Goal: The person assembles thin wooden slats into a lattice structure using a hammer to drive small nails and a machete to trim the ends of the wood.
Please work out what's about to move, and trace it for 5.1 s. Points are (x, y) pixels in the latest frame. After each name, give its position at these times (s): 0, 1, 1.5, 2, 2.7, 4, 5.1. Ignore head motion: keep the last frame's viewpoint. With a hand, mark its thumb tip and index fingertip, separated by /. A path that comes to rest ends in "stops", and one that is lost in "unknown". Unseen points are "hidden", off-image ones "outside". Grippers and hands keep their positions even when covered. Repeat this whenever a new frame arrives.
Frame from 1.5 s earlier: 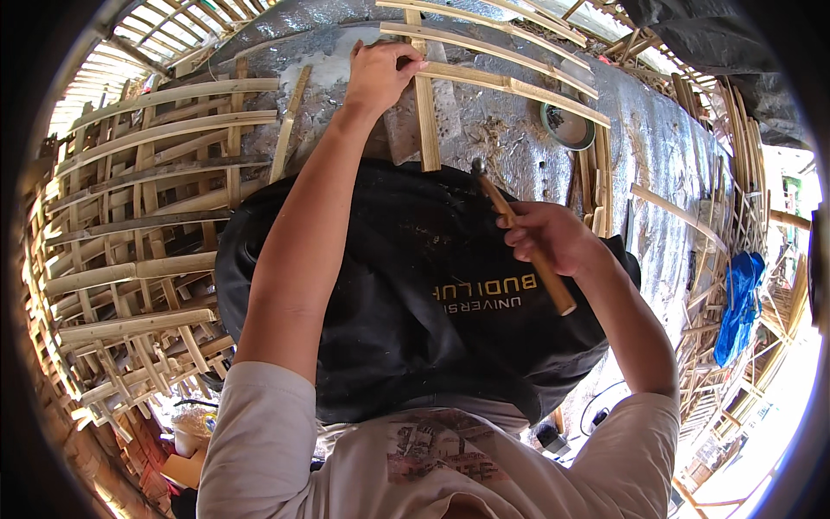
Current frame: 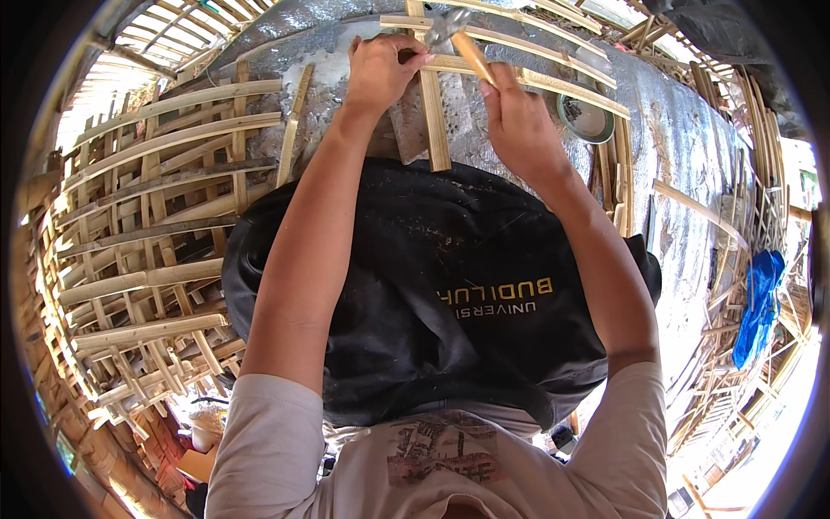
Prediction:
wooden-handled hammer: (485, 74) (480, 84) (494, 77) (501, 94) stops
left hand: (431, 58)/(419, 54) (431, 59)/(422, 56) (430, 59)/(421, 56) (432, 58)/(424, 56) (428, 59)/(421, 54) (466, 107)/(444, 57) (474, 105)/(450, 58)

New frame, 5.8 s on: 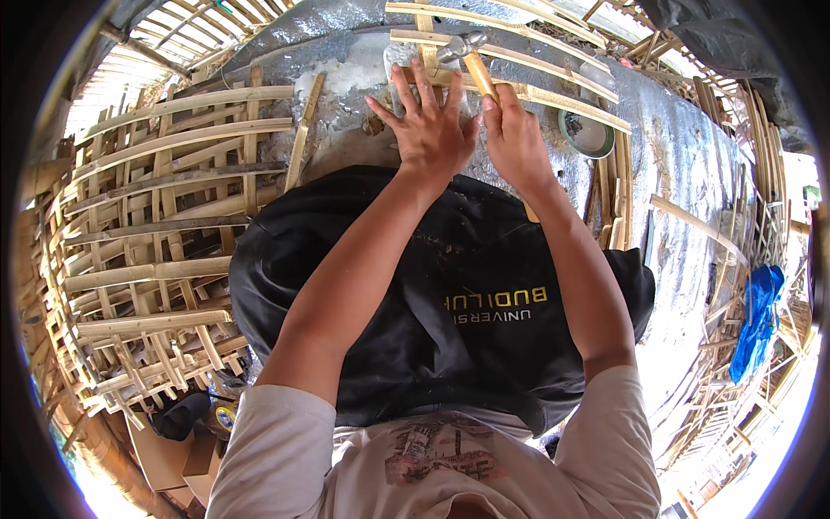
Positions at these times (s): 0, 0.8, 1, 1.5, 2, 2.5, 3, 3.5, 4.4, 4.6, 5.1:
wooden-handled hammer: (493, 104) (495, 107) (516, 75) (488, 111) (510, 99) (522, 91) (490, 110) (502, 113) (514, 106) (521, 120) (523, 115)
right hand: (488, 100)/(492, 99) (492, 92)/(498, 91) (499, 79)/(507, 76) (485, 102)/(494, 93) (502, 75)/(504, 73) (499, 88)/(504, 85) (484, 101)/(495, 96) (479, 109)/(489, 102) (497, 86)/(506, 91) (507, 91)/(513, 98) (512, 94)/(515, 98)

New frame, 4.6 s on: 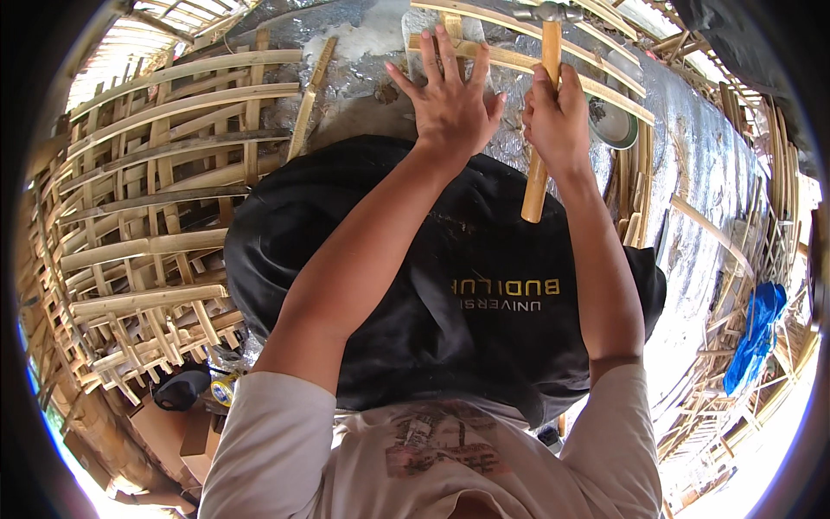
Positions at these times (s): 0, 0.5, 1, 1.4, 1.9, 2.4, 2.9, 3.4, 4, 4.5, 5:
wooden-handled hammer: (545, 101) (546, 96) (534, 89) (535, 92) (535, 89) (544, 88) (513, 91) (521, 95) (565, 81) (539, 94) (533, 91)
left hand: (497, 95)/(485, 46) (494, 95)/(479, 44) (496, 97)/(480, 45) (497, 96)/(484, 47) (499, 98)/(485, 46) (498, 98)/(485, 47) (491, 96)/(480, 49) (498, 98)/(483, 49) (504, 99)/(490, 46) (485, 92)/(451, 55) (472, 99)/(408, 65)
right hand: (532, 69)/(537, 77) (536, 72)/(538, 77) (525, 78)/(535, 60) (528, 82)/(539, 62) (527, 83)/(538, 63) (540, 81)/(546, 64) (505, 87)/(511, 75) (506, 86)/(517, 78) (551, 63)/(558, 69) (530, 74)/(537, 75) (522, 75)/(532, 73)

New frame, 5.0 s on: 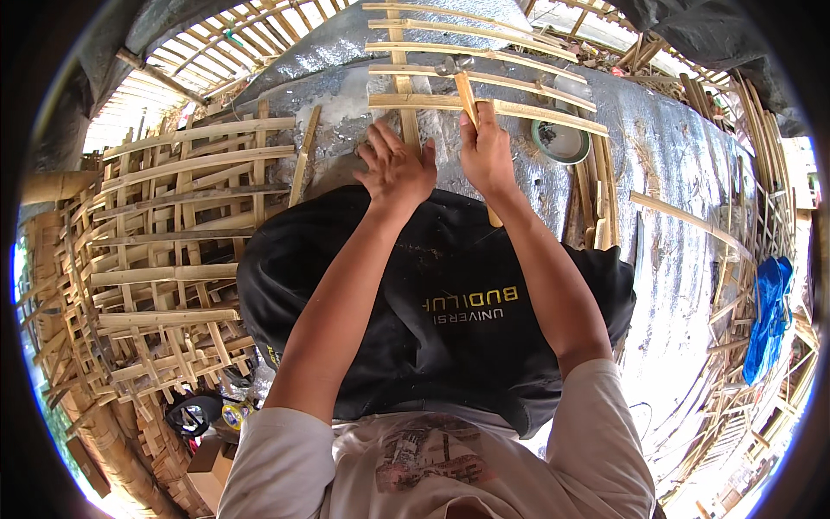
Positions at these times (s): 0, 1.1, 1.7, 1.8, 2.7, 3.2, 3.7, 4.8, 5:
wooden-handled hammer: (476, 127) (468, 122) (454, 140) (457, 133) (458, 139) (486, 113) (492, 108) (535, 126) (602, 183)
left hand: (430, 144)/(377, 123) (422, 148)/(374, 139) (423, 149)/(376, 140) (421, 151)/(375, 142) (420, 149)/(374, 139) (421, 148)/(373, 140) (421, 147)/(374, 139) (421, 145)/(373, 138) (426, 136)/(378, 133)
right hand: (463, 116)/(473, 113) (459, 116)/(465, 111) (458, 121)/(464, 118) (457, 121)/(464, 115) (456, 123)/(465, 125) (471, 97)/(473, 101) (473, 89)/(473, 97) (531, 79)/(510, 98) (615, 128)/(588, 137)

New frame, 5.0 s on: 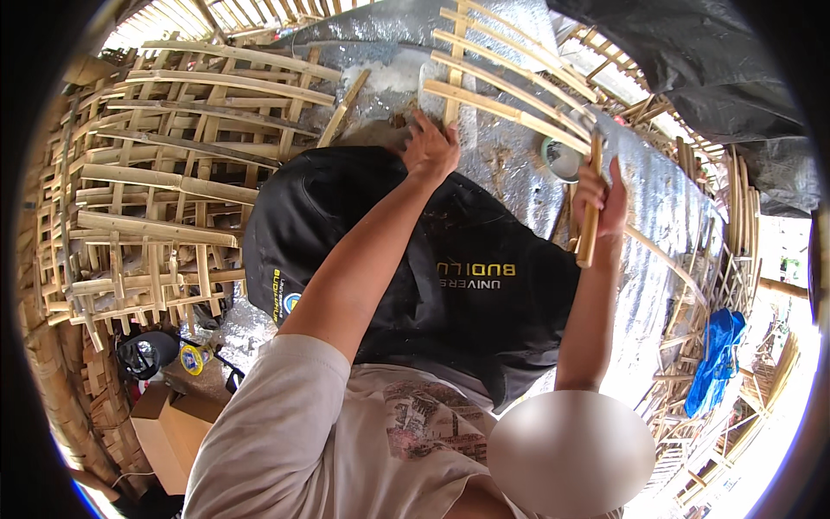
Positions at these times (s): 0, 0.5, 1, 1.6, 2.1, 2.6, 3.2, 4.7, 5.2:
wooden-handled hammer: (591, 195) (628, 282) (544, 365) (556, 406) (592, 397) (622, 241) (572, 233) (564, 232) (563, 231)
left hand: (448, 123)/(404, 110) (229, 142)/(219, 161) (261, 290)/(250, 297) (226, 336)/(225, 332) (195, 242)/(194, 234) (427, 132)/(405, 125) (439, 176)/(439, 153) (415, 131)/(402, 125) (407, 114)/(392, 108)
right hand: (611, 155)/(589, 157) (655, 270)/(645, 258) (545, 346)/(555, 344) (557, 392)/(568, 390) (613, 381)/(607, 385) (642, 213)/(635, 213) (596, 206)/(588, 206) (582, 203)/(573, 200) (582, 201)/(571, 198)

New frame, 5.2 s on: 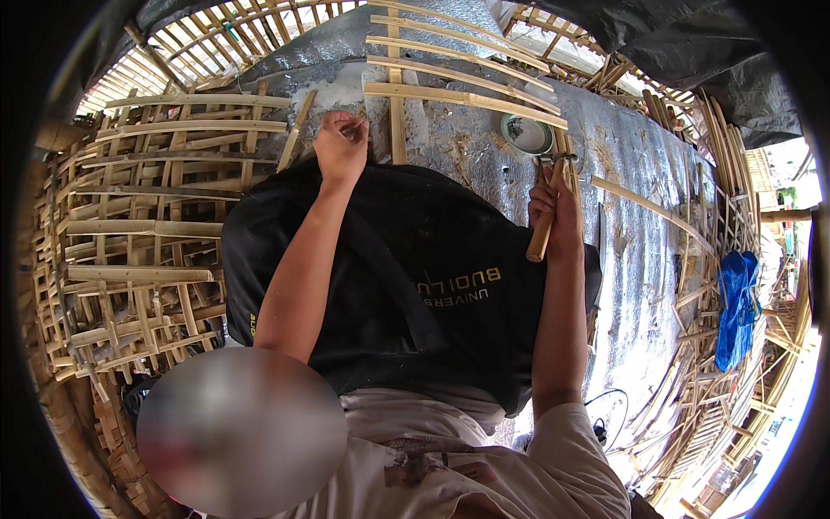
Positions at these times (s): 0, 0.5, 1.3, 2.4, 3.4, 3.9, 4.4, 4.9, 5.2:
wooden-handled hammer: (549, 205) (547, 204) (546, 204) (559, 204) (558, 200) (571, 204) (566, 203) (563, 207) (558, 206)
left hand: (365, 121)/(351, 118) (346, 108)/(333, 111) (312, 94)/(302, 94) (199, 360)/(188, 351) (250, 414)/(234, 430) (254, 413)/(237, 433) (253, 415)/(234, 431) (222, 305)/(217, 307) (378, 156)/(355, 152)

